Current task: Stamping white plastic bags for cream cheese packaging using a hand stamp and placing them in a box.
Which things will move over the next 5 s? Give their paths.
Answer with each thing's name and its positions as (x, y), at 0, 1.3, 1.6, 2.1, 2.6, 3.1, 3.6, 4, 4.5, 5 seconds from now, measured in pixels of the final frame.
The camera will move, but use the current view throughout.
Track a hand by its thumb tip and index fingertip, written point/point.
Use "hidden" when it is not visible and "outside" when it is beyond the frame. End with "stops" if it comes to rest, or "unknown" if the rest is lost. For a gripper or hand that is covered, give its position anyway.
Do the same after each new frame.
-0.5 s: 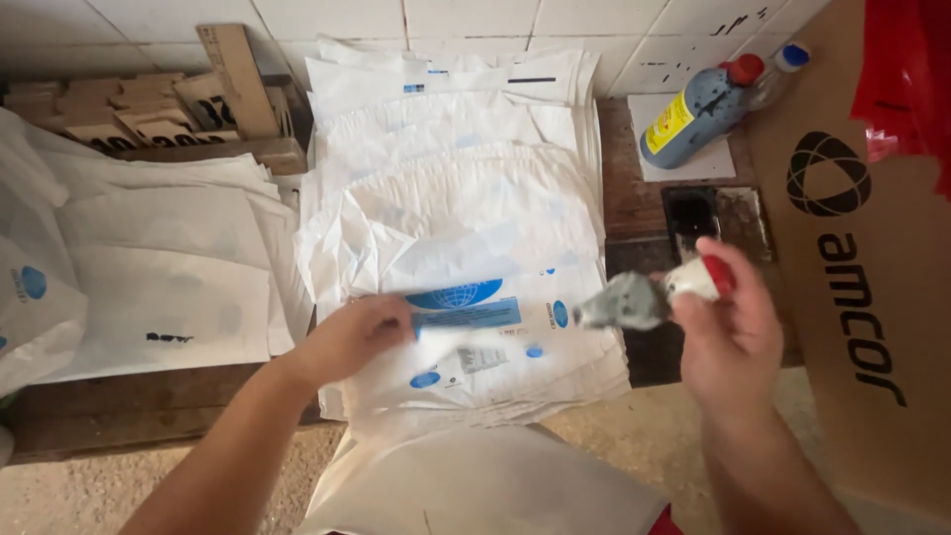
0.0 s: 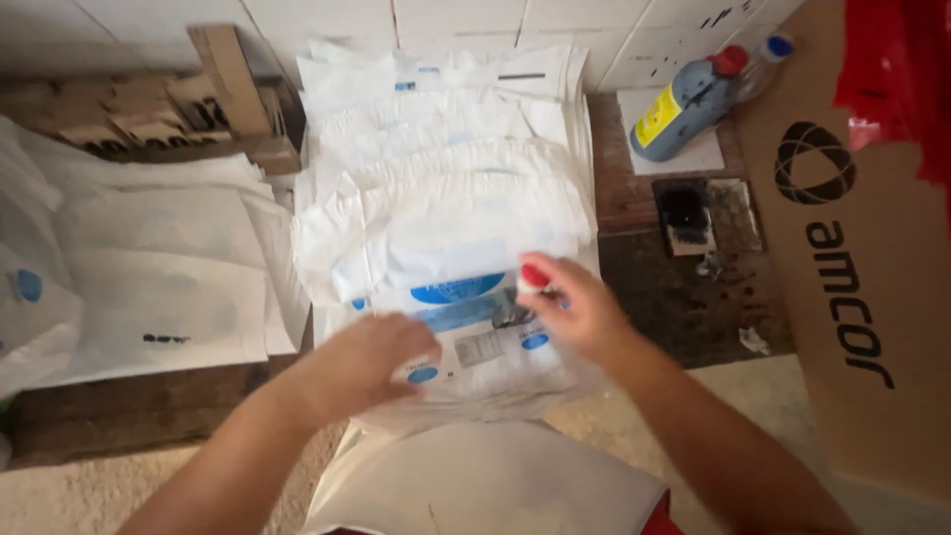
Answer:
hand stamp with red and white handle: (520, 294) (732, 176) (542, 303) (599, 250) (546, 314) (579, 248) (717, 183) (704, 180) (544, 307) (606, 273)
white plastic bag with blue logo: (461, 315) (460, 297) (451, 225) (448, 215) (448, 215) hidden hidden hidden hidden hidden
white plastic bag with blue logo: hidden hidden (459, 302) (460, 310) (463, 272) (451, 227) (451, 227) hidden hidden hidden
white plastic bag with blue logo: hidden hidden hidden hidden (466, 311) (466, 311) (481, 291) (463, 215) stops
left hand: (416, 384)/(432, 353) (378, 323)/(388, 318) (353, 252)/(333, 238) (421, 345)/(426, 345) (406, 272)/(405, 280) (415, 386)/(425, 352) (413, 319)/(417, 320) (396, 256)/(377, 221) (429, 347)/(448, 300) (408, 352)/(418, 351)
right hand: (525, 304)/(528, 263) (746, 173)/(779, 142) (545, 314)/(553, 276) (613, 259)/(635, 207) (553, 325)/(566, 281) (595, 251)/(616, 209) (723, 185)/(747, 147) (709, 182)/(733, 146) (556, 320)/(560, 278) (624, 285)/(641, 239)

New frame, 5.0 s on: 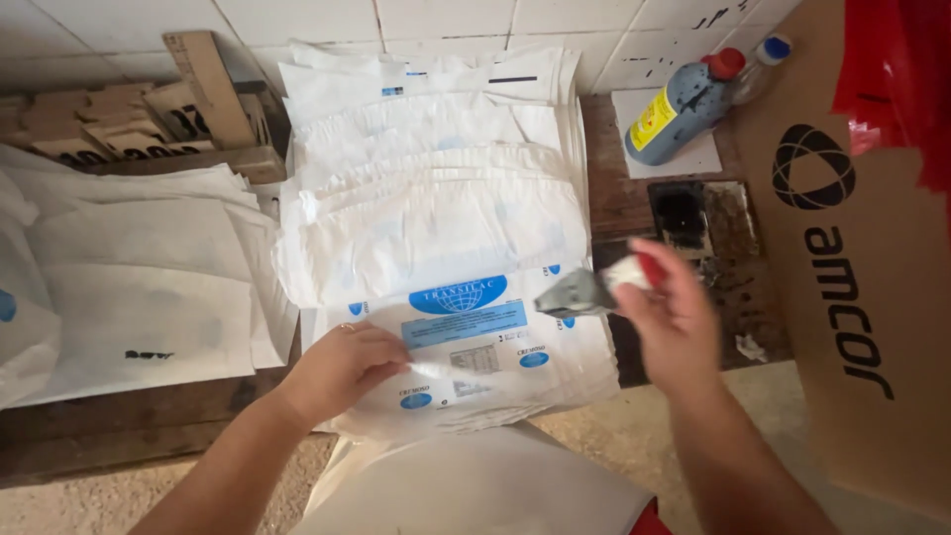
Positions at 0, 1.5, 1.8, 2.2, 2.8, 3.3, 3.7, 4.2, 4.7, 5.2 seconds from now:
hand stamp with red and white handle: (597, 287) (706, 183) (706, 180) (529, 354) (646, 335) (524, 367) (748, 230) (702, 193) (718, 175) (534, 376)
white plastic bag with blue logo: (461, 315) (435, 239) (436, 241) (436, 241) (436, 241) hidden hidden hidden hidden hidden
white plastic bag with blue logo: hidden (460, 326) (460, 326) (460, 326) (462, 332) (444, 259) (444, 259) (444, 259) hidden hidden
white plastic bag with blue logo: hidden hidden hidden hidden (465, 339) (465, 339) (465, 339) (465, 336) (444, 240) (438, 249)
left hand: (399, 367)/(409, 366) (305, 246)/(281, 227) (394, 413)/(422, 372) (385, 416)/(410, 371) (381, 351)/(389, 338) (388, 406)/(414, 376) (396, 418)/(396, 411) (394, 381)/(395, 381) (377, 302)/(312, 249) (400, 392)/(422, 371)
right hand: (616, 300)/(633, 252) (708, 183)/(729, 149) (716, 182)/(739, 146) (536, 364)/(539, 329) (660, 344)/(681, 291) (533, 374)/(537, 342) (775, 238)/(815, 199) (720, 195)/(739, 158) (728, 171)/(754, 137) (544, 389)/(546, 351)

